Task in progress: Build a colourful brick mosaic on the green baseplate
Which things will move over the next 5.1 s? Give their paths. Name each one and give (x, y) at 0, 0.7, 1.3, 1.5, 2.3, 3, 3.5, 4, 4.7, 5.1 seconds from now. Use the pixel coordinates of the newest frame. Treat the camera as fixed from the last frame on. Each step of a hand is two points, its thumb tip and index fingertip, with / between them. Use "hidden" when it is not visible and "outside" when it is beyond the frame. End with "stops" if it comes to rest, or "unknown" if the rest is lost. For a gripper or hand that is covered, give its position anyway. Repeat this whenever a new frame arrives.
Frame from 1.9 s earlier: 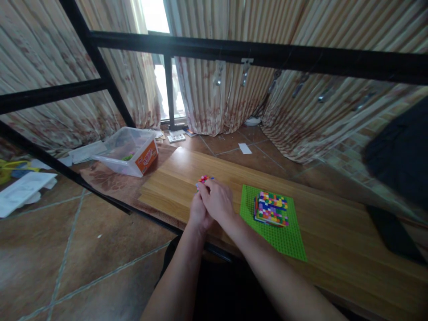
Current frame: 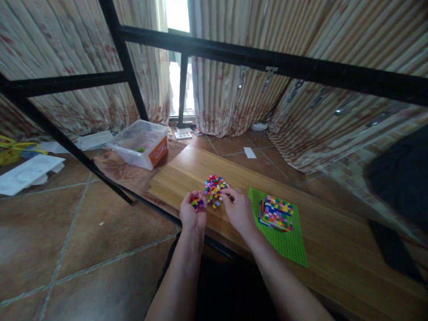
handful of small colourful bricks: (197, 204) (203, 205) (205, 204) (203, 204) (196, 202) (228, 203) (266, 197) (259, 202) stops
small dark brick: hidden hidden hidden hidden hidden hidden (279, 204) (302, 215) (290, 211) (290, 210)
left hand: (193, 193)/(194, 194) (198, 194)/(202, 193) (199, 192)/(206, 191) unknown
right hand: (221, 195)/(217, 194) (222, 201)/(219, 203) (212, 198)/(208, 199) (212, 190)/(208, 193) (219, 200)/(214, 198) (236, 207)/(231, 207) (284, 207)/(280, 206) (303, 215)/(301, 214) (289, 213)/(289, 213) (290, 211)/(290, 213)

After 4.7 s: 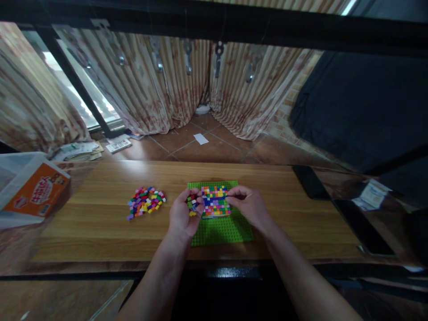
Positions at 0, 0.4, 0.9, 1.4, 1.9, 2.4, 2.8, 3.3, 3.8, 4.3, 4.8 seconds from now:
small pale blue brick: hidden hidden hidden (199, 202) (203, 206) (236, 189) (233, 199) (228, 197) (228, 196) hidden hidden
left hand: (192, 191)/(195, 192) (192, 192)/(195, 192) (191, 191)/(194, 191) (188, 186)/(194, 185) (195, 188)/(201, 187) (182, 187)/(185, 185) (185, 188)/(187, 187) (186, 189)/(189, 188) (186, 189)/(190, 189) (189, 192)/(192, 191) (188, 189)/(193, 187)
right hand: (225, 199)/(227, 198) (224, 197)/(227, 198) (224, 196)/(228, 195) (204, 210)/(201, 209) (201, 210)/(199, 210) (236, 187)/(232, 189) (233, 196)/(232, 201) (227, 195)/(229, 200) (225, 196)/(228, 198) (223, 197)/(230, 196) (244, 177)/(249, 191)

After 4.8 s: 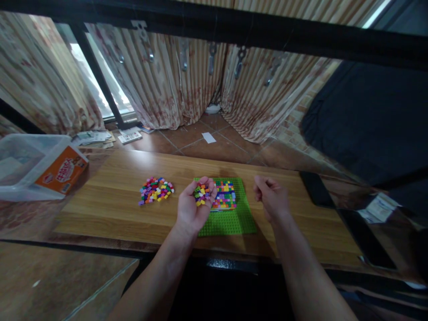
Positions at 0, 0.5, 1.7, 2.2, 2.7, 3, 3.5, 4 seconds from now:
handful of small colourful bricks: (203, 194) (208, 196) (195, 193) (194, 193) (194, 194) (194, 194) (199, 194) (208, 197)
small lilac brick: hidden (214, 196) (238, 186) (231, 189) (230, 190) hidden hidden hidden
left hand: (198, 181)/(203, 179) (204, 180)/(213, 177) (192, 180)/(197, 176) (190, 180)/(195, 176) (191, 181)/(196, 175) (191, 180)/(196, 177) (194, 180)/(202, 177) (201, 180)/(213, 178)
right hand: (252, 175)/(255, 189) (216, 199)/(212, 193) (240, 187)/(233, 185) (233, 190)/(229, 192) (230, 190)/(229, 191) (227, 188)/(232, 188) (236, 182)/(239, 186) (220, 194)/(214, 190)

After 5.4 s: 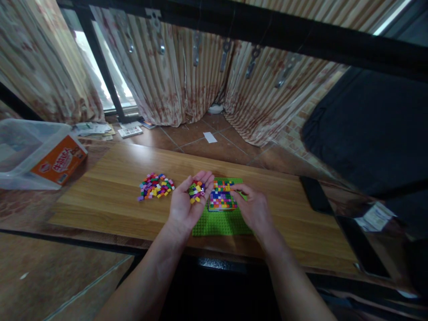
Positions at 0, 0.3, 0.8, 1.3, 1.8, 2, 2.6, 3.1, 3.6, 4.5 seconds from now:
handful of small colourful bricks: (196, 192) (195, 192) (194, 192) (202, 194) (209, 199) (209, 199) (196, 194) stops
small orange brick: hidden hidden hidden hidden (216, 191) (216, 192) (243, 184) (227, 188) (224, 188) hidden
left hand: (194, 177)/(202, 172) (193, 177)/(201, 171) (192, 177)/(201, 174) (199, 179)/(209, 173) (207, 182)/(221, 179) (208, 182)/(222, 179) (193, 177)/(204, 173) stops
right hand: (232, 190)/(228, 191) (229, 191)/(227, 192) (227, 191)/(231, 188) (231, 188)/(234, 185) (218, 195)/(213, 186) (219, 194)/(213, 191) (240, 184)/(240, 185) (229, 191)/(224, 190) (228, 191)/(225, 190) (230, 187)/(230, 184)

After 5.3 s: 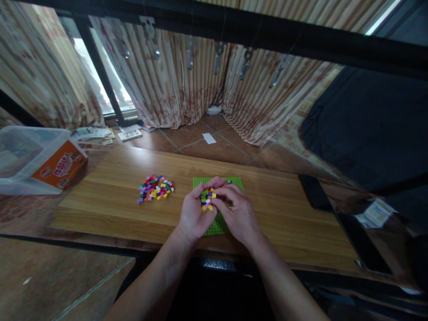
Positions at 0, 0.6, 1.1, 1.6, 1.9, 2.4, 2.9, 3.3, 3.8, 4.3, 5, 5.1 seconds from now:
handful of small colourful bricks: (207, 199) hidden hidden (198, 197) (198, 197) (197, 198) (197, 197) (199, 197) (206, 200) (215, 206) hidden hidden
small yellow brick: (214, 195) (223, 190) (224, 191) (241, 190) (233, 192) (230, 191) hidden hidden hidden hidden hidden hidden
left hand: (206, 183)/(217, 178) (221, 186)/(219, 192) (223, 187)/(217, 194) (202, 186)/(203, 187) (201, 187)/(203, 186) (201, 187)/(203, 187) (201, 187)/(204, 187) (205, 187)/(206, 186) (212, 186)/(211, 191) (226, 190)/(223, 199) (213, 182)/(212, 193) (208, 181)/(208, 190)
right hand: (213, 199)/(210, 196) (222, 191)/(222, 191) (223, 193)/(223, 189) (240, 191)/(240, 191) (235, 194)/(233, 194) (232, 193)/(229, 194) (236, 186)/(238, 183) (229, 188)/(230, 186) (231, 186)/(231, 184) (225, 193)/(214, 192) (238, 190)/(236, 189) (237, 192)/(236, 192)

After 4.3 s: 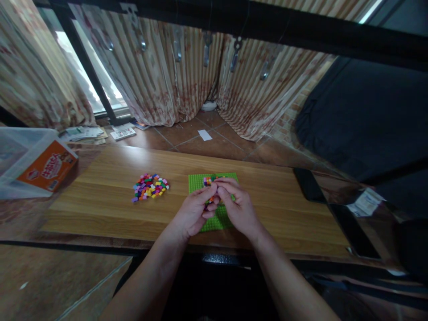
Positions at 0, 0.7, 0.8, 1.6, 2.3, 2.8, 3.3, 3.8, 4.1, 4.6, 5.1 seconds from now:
handful of small colourful bricks: (210, 202) hidden hidden hidden (201, 196) (207, 202) hidden hidden hidden (199, 196) (203, 198)
left hand: (220, 186)/(218, 195) (208, 178)/(207, 189) (203, 178)/(203, 186) (203, 180)/(204, 187) (200, 182)/(209, 187) (214, 185)/(213, 192) (208, 185)/(208, 189) (210, 184)/(208, 190) (209, 184)/(208, 190) (204, 180)/(207, 188) (207, 192)/(213, 188)
right hand: (219, 189)/(209, 188) (233, 185)/(231, 184) (233, 187)/(232, 187) (224, 191)/(229, 186) (237, 177)/(239, 179) (214, 198)/(207, 198) (230, 189)/(229, 189) (223, 191)/(218, 192) (224, 192)/(221, 191) (222, 190)/(225, 185) (222, 190)/(224, 187)

